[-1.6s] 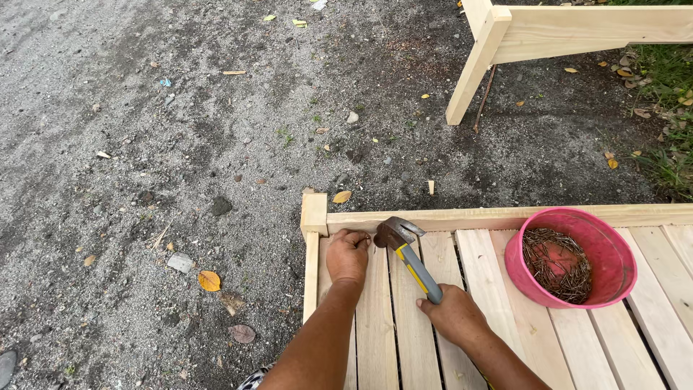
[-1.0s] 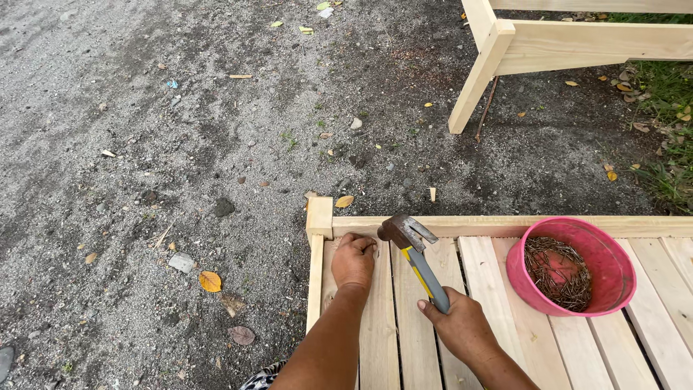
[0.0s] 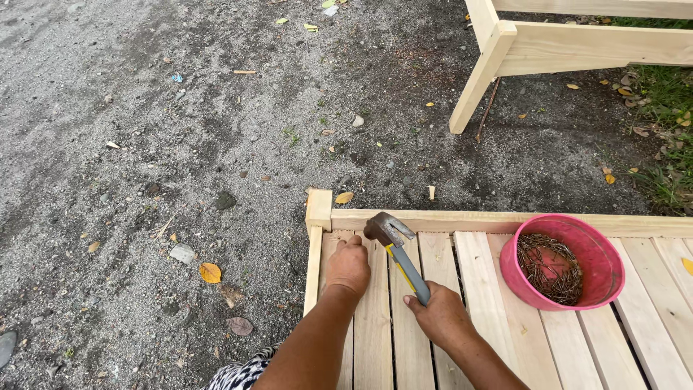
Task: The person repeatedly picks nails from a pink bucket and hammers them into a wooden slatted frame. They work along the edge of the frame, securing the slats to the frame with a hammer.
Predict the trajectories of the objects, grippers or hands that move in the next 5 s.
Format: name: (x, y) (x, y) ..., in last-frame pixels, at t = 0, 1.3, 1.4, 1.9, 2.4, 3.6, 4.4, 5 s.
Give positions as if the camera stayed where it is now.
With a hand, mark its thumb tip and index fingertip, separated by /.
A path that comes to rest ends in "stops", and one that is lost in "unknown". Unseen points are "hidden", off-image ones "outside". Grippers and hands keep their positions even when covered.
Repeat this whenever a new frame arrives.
claw hammer with grey, yellow and black handle: (415, 280) (420, 274) (420, 274) (463, 278) (441, 287) (441, 282) (451, 275) (458, 280)
small metal nail: hidden hidden hidden hidden hidden hidden (434, 193) (397, 239)
left hand: (358, 261)/(361, 260) (355, 260)/(359, 257) (354, 260)/(359, 252) (447, 247)/(447, 245) (539, 291)/(541, 292) (564, 276)/(569, 271) (428, 188)/(432, 185) (396, 239)/(397, 238)
right hand: (407, 298)/(420, 307) (410, 294)/(420, 304) (409, 295)/(422, 307) (464, 289)/(472, 288) (453, 304)/(461, 288) (457, 295)/(462, 289) (455, 289)/(464, 287) (449, 297)/(463, 311)

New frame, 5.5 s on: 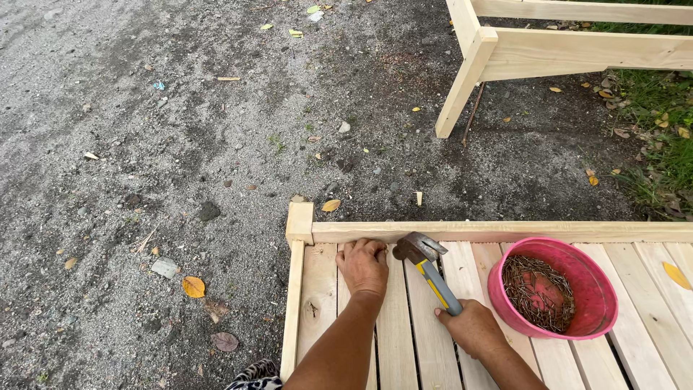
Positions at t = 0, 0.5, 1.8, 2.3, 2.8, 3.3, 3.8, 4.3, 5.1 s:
claw hammer with grey, yellow and black handle: (445, 294) (447, 293) (433, 293) (434, 288) (433, 290) (430, 289) (426, 296) (412, 316) (412, 313)
left hand: (383, 251)/(383, 248) (390, 254)/(389, 251) (379, 282)/(375, 275) (378, 275)/(373, 274) (376, 279)/(374, 277) (374, 278)/(374, 276) (373, 280)/(371, 277) (336, 248)/(349, 242) (343, 250)/(354, 241)
right hand: (436, 311)/(447, 322) (431, 307)/(445, 318) (425, 306)/(440, 311) (428, 303)/(443, 310) (428, 304)/(440, 307) (429, 307)/(439, 313) (425, 310)/(436, 311) stops

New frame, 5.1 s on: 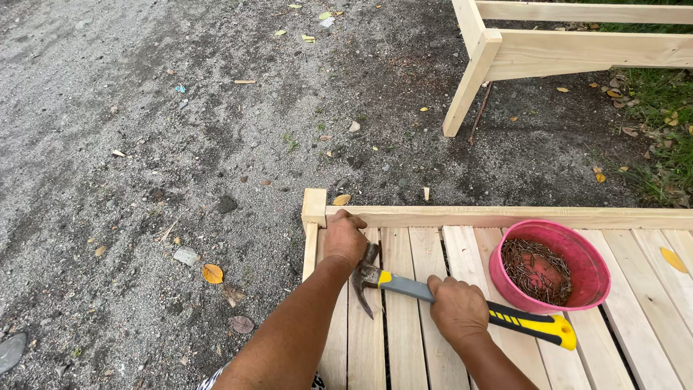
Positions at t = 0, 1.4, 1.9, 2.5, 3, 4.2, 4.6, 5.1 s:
claw hammer with grey, yellow and black handle: (418, 290) (444, 248) (444, 265) (450, 278) (454, 300) stops
small metal nail: hidden hidden hidden hidden hidden hidden (499, 245) (453, 234)
left hand: (354, 235)/(364, 227) (391, 273)/(392, 276) (396, 275)/(396, 279) (384, 274)/(384, 276) (401, 247)/(419, 242) (413, 250)/(433, 244) (449, 235)/(466, 221) (439, 248)/(442, 242)
right hand: (439, 297)/(436, 293) (432, 264)/(451, 270) (436, 277)/(453, 280) (445, 283)/(464, 292) (520, 257)/(548, 236) (541, 249)/(546, 249) (504, 243)/(500, 249) (443, 256)/(442, 256)

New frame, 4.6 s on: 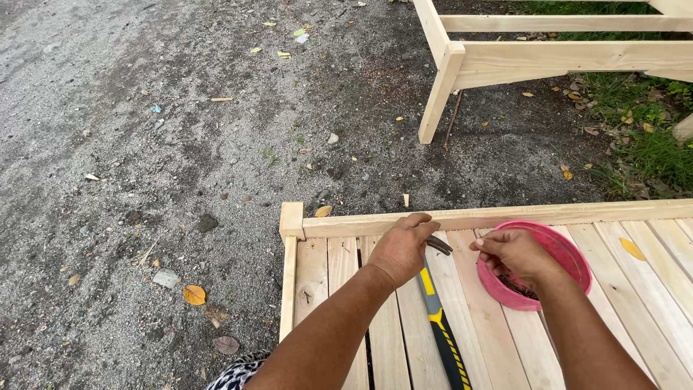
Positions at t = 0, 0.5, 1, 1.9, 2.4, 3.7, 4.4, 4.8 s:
claw hammer with grey, yellow and black handle: (432, 302) (432, 302) (433, 304) (441, 265) stops
small metal nail: (473, 246) (428, 238) (408, 244) (375, 253) (368, 249) (386, 238) (395, 254) (399, 247)
left hand: (422, 240)/(437, 226) (415, 253)/(418, 247) (381, 251)/(395, 242) (377, 255)/(381, 252) (369, 251)/(371, 250) (387, 239)/(387, 238) (395, 254)/(395, 254) (399, 249)/(397, 249)
right hand: (478, 244)/(474, 251) (421, 261)/(419, 261) (417, 286)/(441, 287) (432, 272)/(442, 260) (432, 270)/(445, 261) (430, 271)/(451, 275) (430, 275)/(452, 281) (428, 271)/(449, 276)

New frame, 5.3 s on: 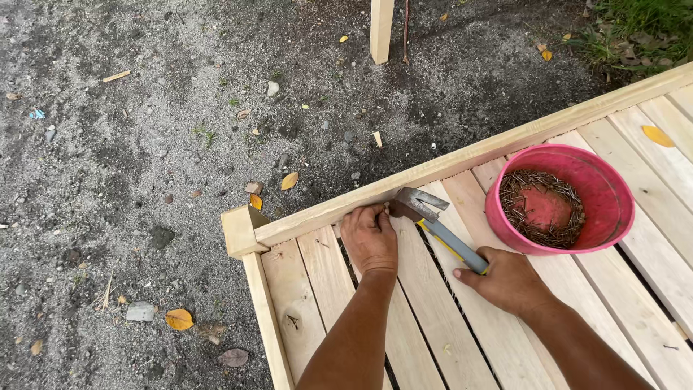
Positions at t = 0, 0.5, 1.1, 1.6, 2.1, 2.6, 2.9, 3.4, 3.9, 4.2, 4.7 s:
claw hammer with grey, yellow and black handle: (466, 253) (446, 292) (437, 282) (445, 284) (440, 285) (441, 281) (442, 289) (424, 280) (422, 274) (426, 276) (431, 279)
left hand: (384, 209)/(383, 210) (389, 210)/(388, 209) (390, 210)/(385, 206) (391, 210)/(387, 207) (391, 209)/(386, 205) (382, 230)/(384, 217) (381, 253)/(380, 223) (384, 259)/(382, 225) (379, 259)/(383, 227) (372, 277)/(381, 240) (382, 269)/(384, 234)
right hand: (454, 273)/(474, 272) (438, 333)/(455, 332) (421, 306)/(438, 315) (429, 311)/(446, 317) (424, 310)/(441, 321) (426, 305)/(443, 318) (422, 314)/(438, 320) (411, 308)/(423, 315) (409, 304)/(425, 316) (411, 303)/(426, 322) (410, 306)/(424, 328)

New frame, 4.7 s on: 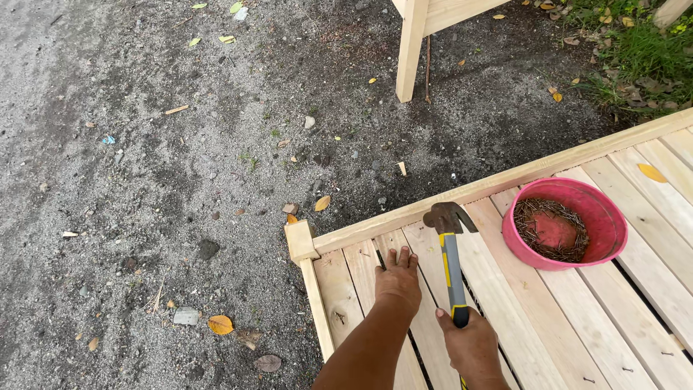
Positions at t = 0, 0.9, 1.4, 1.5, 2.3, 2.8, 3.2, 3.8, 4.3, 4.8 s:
claw hammer with grey, yellow and black handle: (456, 290) (447, 300) (432, 290) (433, 293) (446, 313) (475, 298) (480, 304) (476, 298) stops
left hand: (411, 281)/(412, 251) (409, 284)/(414, 252) (407, 262)/(410, 265) (406, 253)/(410, 256) (437, 217)/(452, 209) (510, 209)/(527, 215) (512, 234)/(519, 236) (515, 242)/(514, 245) (525, 239)/(526, 233) (530, 230)/(528, 228)
right hand: (438, 313)/(450, 333) (425, 316)/(434, 336) (404, 302)/(408, 324) (403, 303)/(404, 323) (418, 314)/(418, 334) (471, 311)/(479, 324) (474, 316)/(481, 332) (477, 315)/(481, 328) (477, 318)/(481, 327) (478, 321)/(480, 330)

